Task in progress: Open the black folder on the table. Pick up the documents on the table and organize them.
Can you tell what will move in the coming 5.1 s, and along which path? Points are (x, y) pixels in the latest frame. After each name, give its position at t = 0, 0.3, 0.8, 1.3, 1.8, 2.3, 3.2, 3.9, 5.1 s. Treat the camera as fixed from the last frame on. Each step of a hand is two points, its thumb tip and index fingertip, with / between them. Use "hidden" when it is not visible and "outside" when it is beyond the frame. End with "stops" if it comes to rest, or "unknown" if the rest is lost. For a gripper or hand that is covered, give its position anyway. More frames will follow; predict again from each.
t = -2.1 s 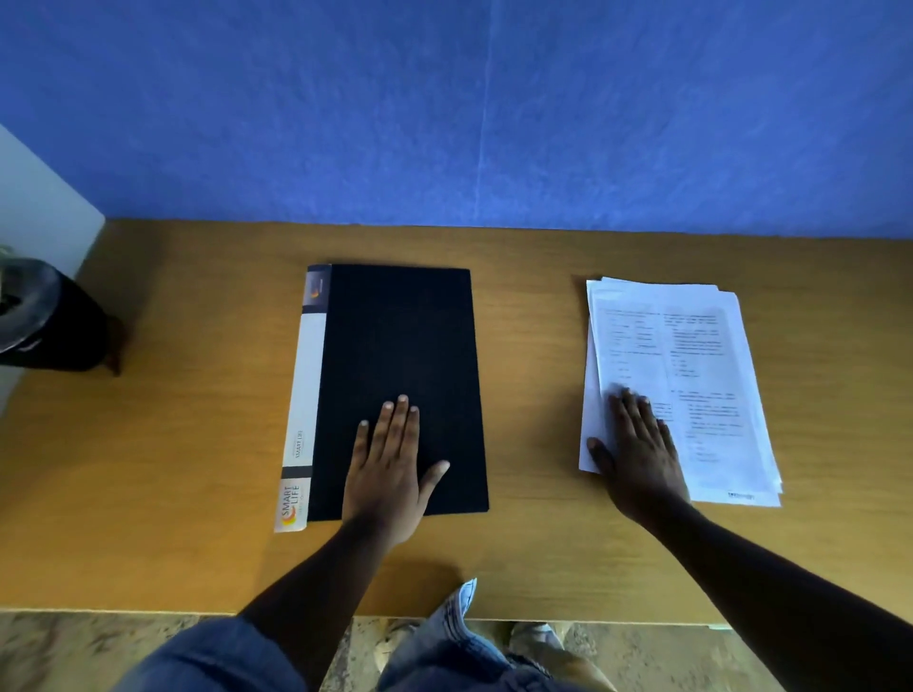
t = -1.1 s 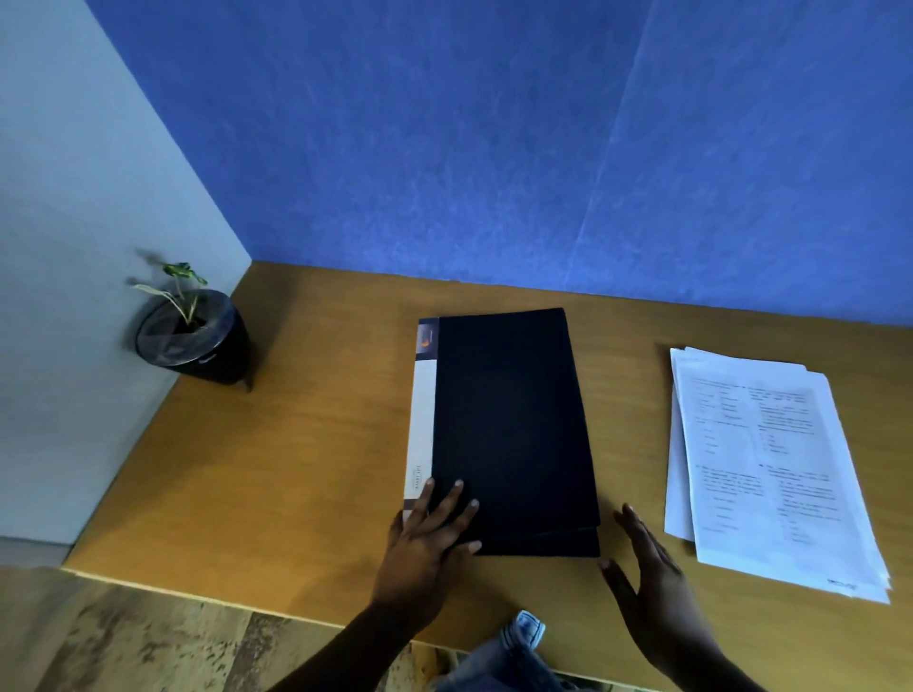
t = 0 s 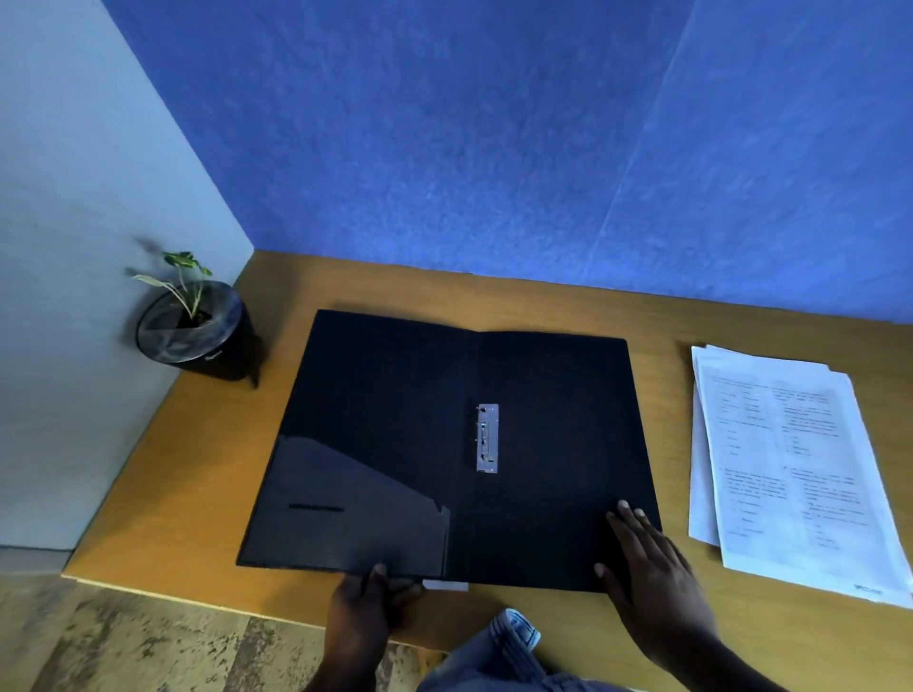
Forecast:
stack of printed papers: (793, 468) (793, 468) (793, 468) (793, 468) (793, 468) (793, 468) (793, 468) (800, 465) (611, 482)
left hand: (379, 565)/(394, 571) (442, 579)/(435, 621) (473, 464)/(464, 451) (484, 468)/(478, 452) (492, 407)/(500, 412) (484, 368)/(466, 359) (744, 473)/(673, 438) (784, 445)/(766, 440) (543, 466)/(532, 475)
right hand: (596, 564)/(612, 507) (588, 570)/(614, 511) (582, 576)/(612, 511) (580, 578)/(615, 512) (582, 579)/(614, 512) (579, 573)/(610, 532) (858, 546)/outside (856, 544)/(899, 525) (672, 525)/(657, 490)

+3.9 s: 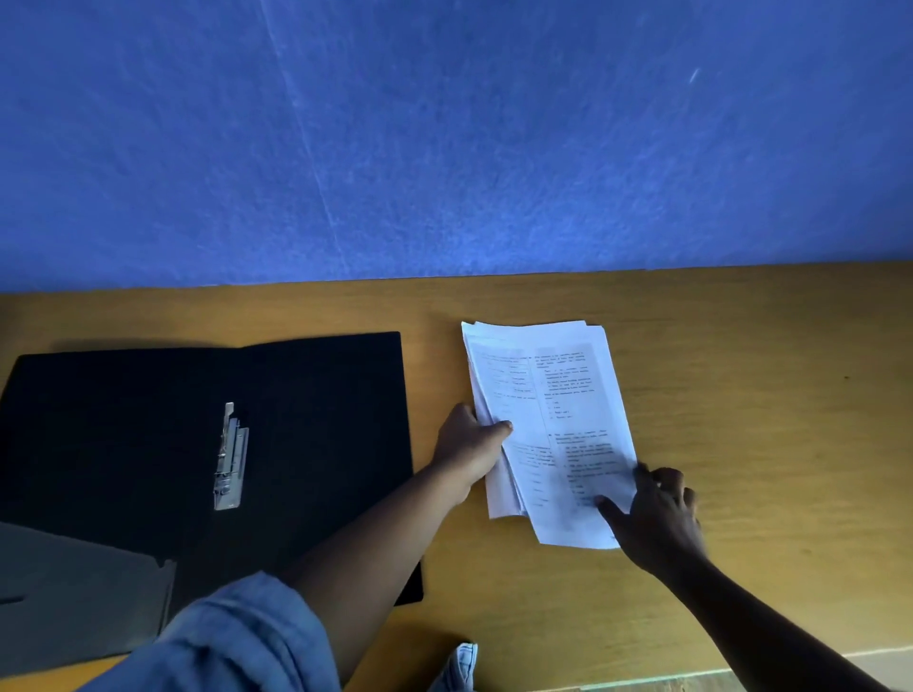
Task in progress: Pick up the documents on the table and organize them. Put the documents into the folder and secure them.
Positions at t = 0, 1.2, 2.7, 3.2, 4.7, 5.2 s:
stack of printed papers: (551, 428) (332, 497) (300, 430) (305, 429) (320, 456) (316, 464)
left hand: (510, 417)/(501, 415) (217, 506)/(238, 511) (83, 367)/(158, 342) (162, 417)/(172, 400) (235, 534)/(226, 538) (227, 540)/(209, 551)
right hand: (593, 497)/(636, 467) (378, 534)/(380, 495) (345, 441)/(351, 403) (336, 457)/(345, 415) (355, 454)/(363, 452) (371, 437)/(384, 408)

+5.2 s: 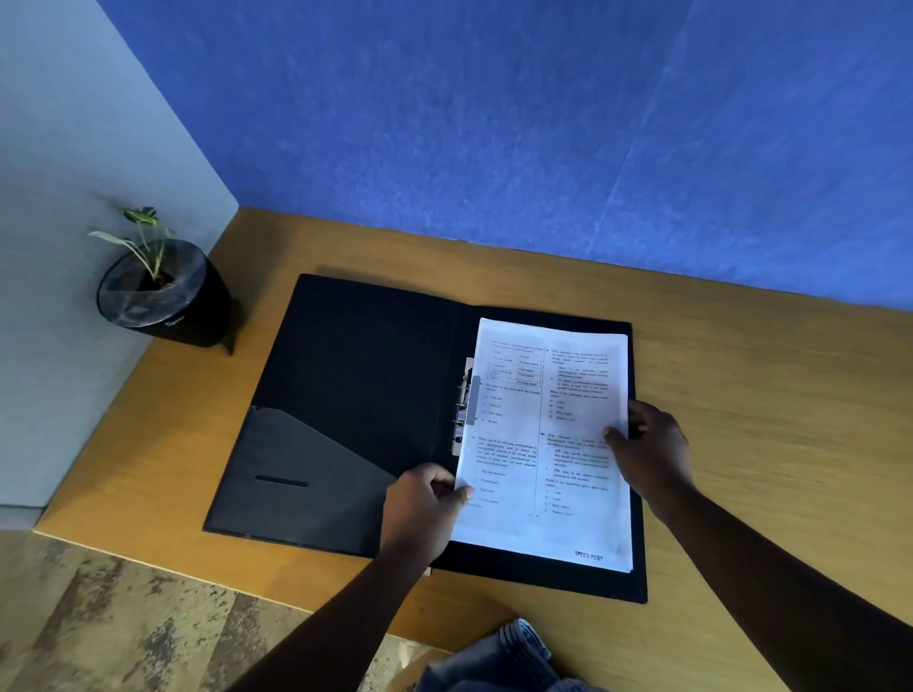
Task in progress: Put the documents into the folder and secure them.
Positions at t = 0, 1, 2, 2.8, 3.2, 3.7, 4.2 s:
left hand: (472, 488)/(460, 493) (561, 486)/(551, 476) (589, 546)/(599, 512) (503, 533)/(508, 464) (470, 428)/(457, 411) (452, 354)/(445, 359) (457, 351)/(462, 354)
right hand: (607, 429)/(618, 402) (639, 381)/(634, 355) (588, 346)/(552, 322) (540, 327)/(536, 292) (629, 431)/(622, 417) stops

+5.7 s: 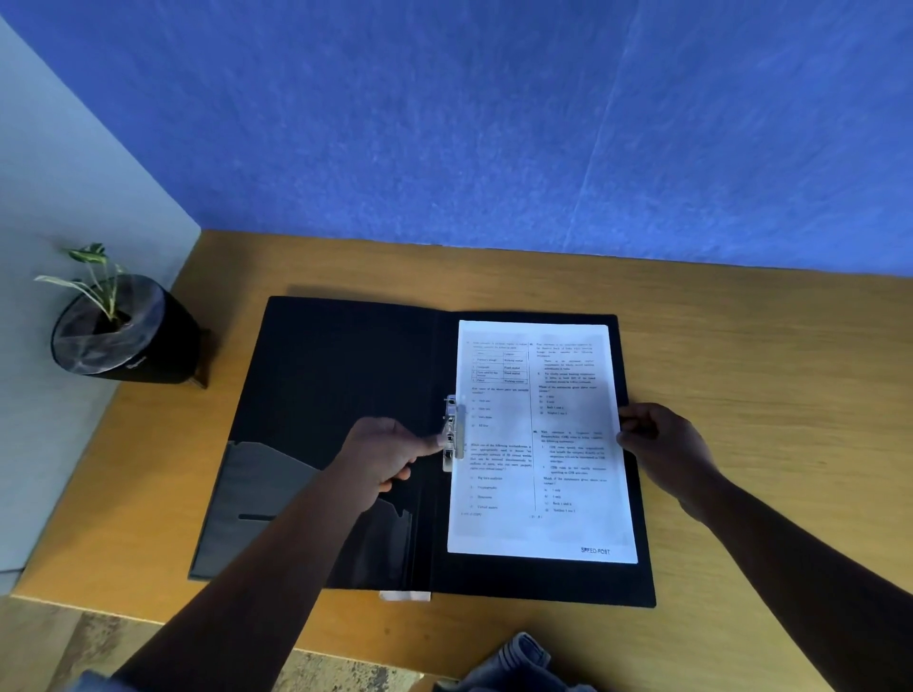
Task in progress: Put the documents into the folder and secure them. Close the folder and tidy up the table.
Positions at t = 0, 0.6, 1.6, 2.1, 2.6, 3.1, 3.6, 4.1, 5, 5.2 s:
black folder: (431, 445) (431, 445) (431, 445) (426, 446) (478, 437) (544, 455) (537, 455) (542, 460) (454, 378) (422, 372)
left hand: (449, 440)/(415, 449) (463, 475)/(416, 446) (284, 463)/(274, 464) (192, 463)/(191, 447) (494, 470)/(479, 423) (557, 484)/(533, 439) (477, 506)/(440, 476) (484, 447)/(469, 450) (373, 372)/(366, 373) (352, 363)/(342, 371)
right hand: (616, 434)/(616, 413) (615, 436)/(618, 413) (594, 530)/(592, 499) (524, 525)/(521, 496) (482, 533)/(486, 460) (664, 527)/(656, 472) (644, 527)/(646, 484) (638, 533)/(640, 491) (547, 347)/(537, 347) (507, 348)/(501, 350)

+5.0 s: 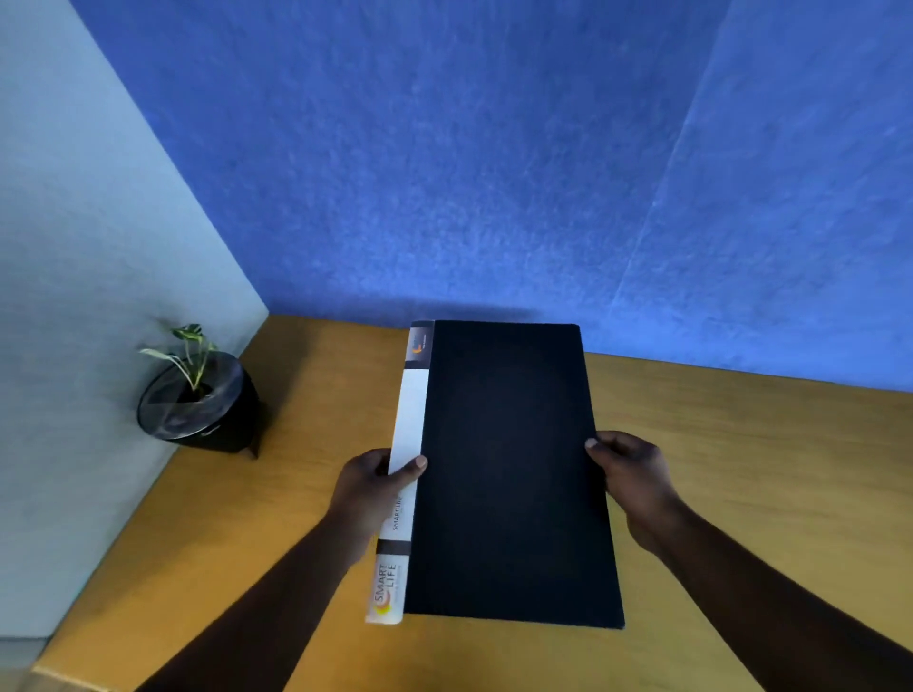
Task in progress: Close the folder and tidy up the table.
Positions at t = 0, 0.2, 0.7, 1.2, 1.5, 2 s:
black folder: (496, 465) (463, 457) (450, 454) (442, 449) (432, 441) (432, 445)
left hand: (425, 455)/(416, 455) (401, 444)/(389, 451) (405, 510)/(380, 476) (408, 550)/(374, 501) (394, 537)/(359, 488) (396, 529)/(346, 486)
right hand: (587, 441)/(577, 441) (547, 439)/(542, 441) (515, 523)/(537, 477) (496, 574)/(520, 511) (487, 568)/(508, 504) (520, 566)/(537, 508)

